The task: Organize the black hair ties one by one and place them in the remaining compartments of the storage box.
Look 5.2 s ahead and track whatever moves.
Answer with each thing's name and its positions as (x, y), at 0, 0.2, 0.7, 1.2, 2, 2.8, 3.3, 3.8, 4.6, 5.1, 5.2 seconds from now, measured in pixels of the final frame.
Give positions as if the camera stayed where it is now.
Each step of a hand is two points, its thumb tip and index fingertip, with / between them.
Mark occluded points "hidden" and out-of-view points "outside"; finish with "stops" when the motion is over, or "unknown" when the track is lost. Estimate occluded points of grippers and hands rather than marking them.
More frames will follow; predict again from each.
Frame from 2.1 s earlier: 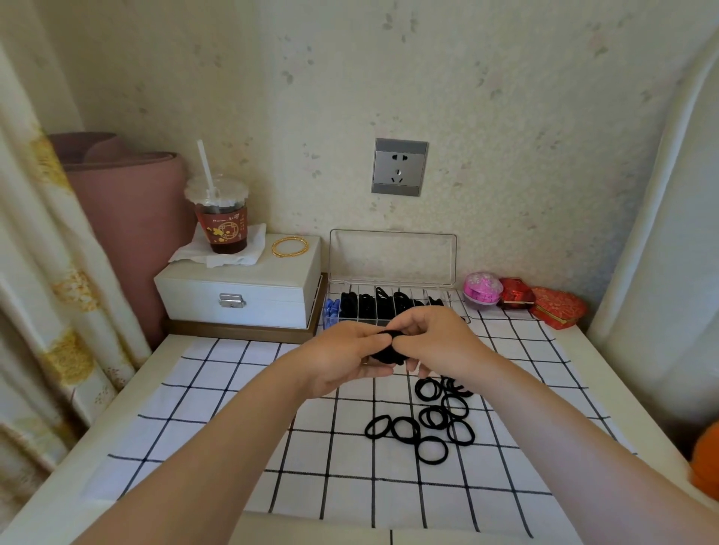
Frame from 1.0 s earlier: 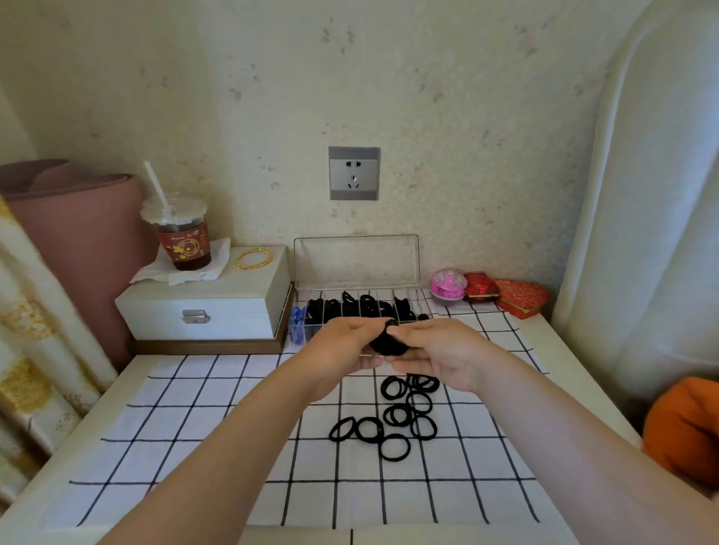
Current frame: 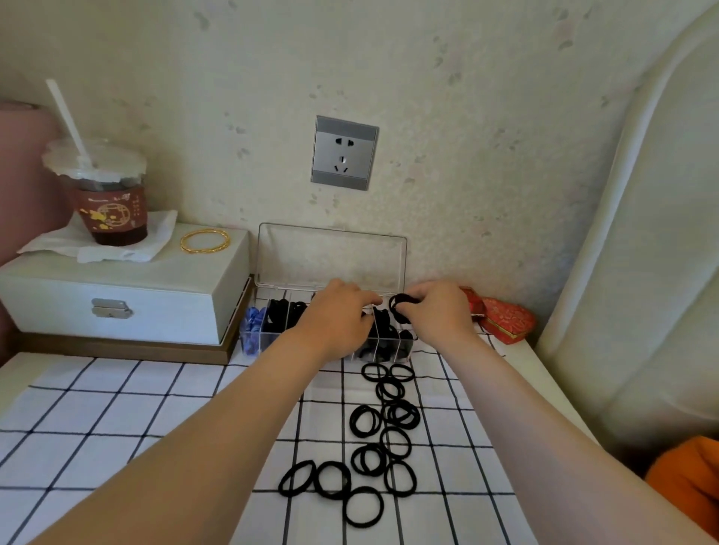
bunch of black hair ties: (403, 307) (399, 313) (401, 321) (395, 324) (402, 331) stops
bunch of black hair ties: (383, 435) (383, 435) (383, 435) (383, 435) (383, 435) (375, 436) (366, 452) (370, 429) (406, 408) stops
bunch of black hair ties: (316, 479) (316, 479) (316, 479) (316, 479) (316, 479) (297, 473) (331, 474) (323, 478) (354, 461) (358, 512) (361, 475)
left hand: (371, 310)/(381, 293) (374, 308)/(384, 289) (391, 317)/(398, 295) (395, 320)/(402, 298) (384, 330)/(394, 304) (305, 457)/(312, 456) (333, 461)/(347, 453) (327, 465)/(336, 456) (353, 451)/(374, 445) (367, 491)/(377, 489) (365, 455)/(371, 452)
right hand: (399, 303)/(395, 298) (400, 313)/(393, 313) (405, 319)/(388, 313) (404, 328)/(390, 319) (411, 338)/(394, 320) (398, 433)/(390, 440) (378, 453)/(342, 456) (375, 425)/(362, 428) (419, 406)/(397, 397) (420, 396)/(393, 396) (418, 395)/(400, 399)

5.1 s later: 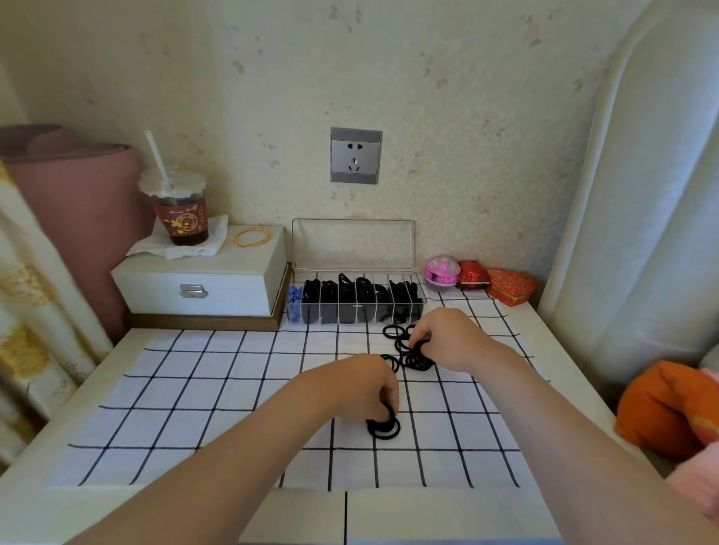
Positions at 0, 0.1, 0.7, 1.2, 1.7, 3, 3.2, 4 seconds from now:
bunch of black hair ties: (417, 356) (417, 356) (416, 367) (401, 330) (381, 332) (381, 304) (384, 282) (373, 288)
bunch of black hair ties: (383, 424) (384, 399) (388, 369) (377, 352) (378, 335) (382, 304) (385, 282) (375, 289)
left hand: (389, 409)/(397, 409) (386, 384)/(391, 384) (381, 356)/(387, 359) (380, 343)/(394, 344) (376, 317)/(391, 331) (374, 296)/(395, 291) (359, 276)/(372, 262) (370, 280)/(376, 266)
right hand: (428, 344)/(407, 346) (428, 344)/(413, 348) (422, 361)/(431, 367) (403, 330)/(387, 325) (387, 334)/(374, 328) (380, 298)/(377, 296) (381, 276)/(387, 273) (381, 288)/(378, 294)

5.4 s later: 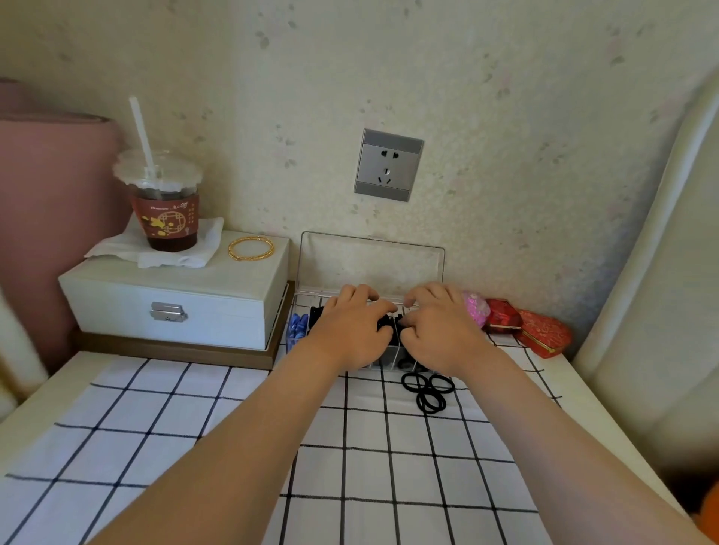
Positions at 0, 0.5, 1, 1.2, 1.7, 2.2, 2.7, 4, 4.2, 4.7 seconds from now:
bunch of black hair ties: (394, 329) (431, 342) stops
small bunch of black hair ties: (428, 389) (428, 389) (426, 401) (432, 408) (406, 393) (410, 373) (405, 366) (403, 319) (402, 313) (397, 322)
left hand: (389, 322)/(397, 298) (403, 341)/(414, 338) (411, 390)/(427, 376) (399, 388)/(404, 390) (401, 375)/(403, 378) (415, 354)/(423, 369) (410, 365)/(415, 354) (399, 323)/(402, 307) (399, 323)/(403, 308) (390, 318)/(404, 301)
right hand: (407, 325)/(399, 331) (437, 339)/(417, 342) (430, 398)/(452, 412) (434, 403)/(441, 407) (418, 395)/(415, 404) (416, 369)/(412, 370) (412, 363)/(402, 368) (411, 315)/(395, 313) (426, 307)/(407, 297) (401, 332)/(410, 355)

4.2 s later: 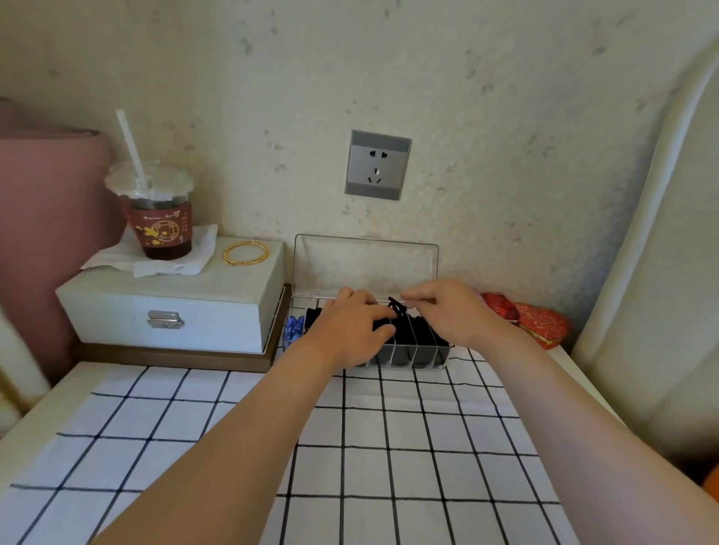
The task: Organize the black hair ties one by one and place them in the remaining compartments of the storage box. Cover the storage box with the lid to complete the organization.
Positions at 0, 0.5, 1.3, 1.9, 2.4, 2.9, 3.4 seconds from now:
clear plastic storage box lid: (365, 266) (365, 266) (365, 266) (367, 269) (380, 303) (374, 315) (370, 314)
left hand: (394, 321)/(398, 306) (384, 316)/(398, 299) (341, 288)/(359, 274) (321, 254)/(299, 217) (323, 304)/(329, 285) (342, 347)/(343, 297) (310, 360)/(332, 316)
right hand: (421, 304)/(401, 295) (396, 329)/(407, 352) (405, 316)/(401, 330) (439, 282)/(449, 242) (432, 318)/(432, 301) (424, 354)/(415, 306) (415, 352)/(412, 304)

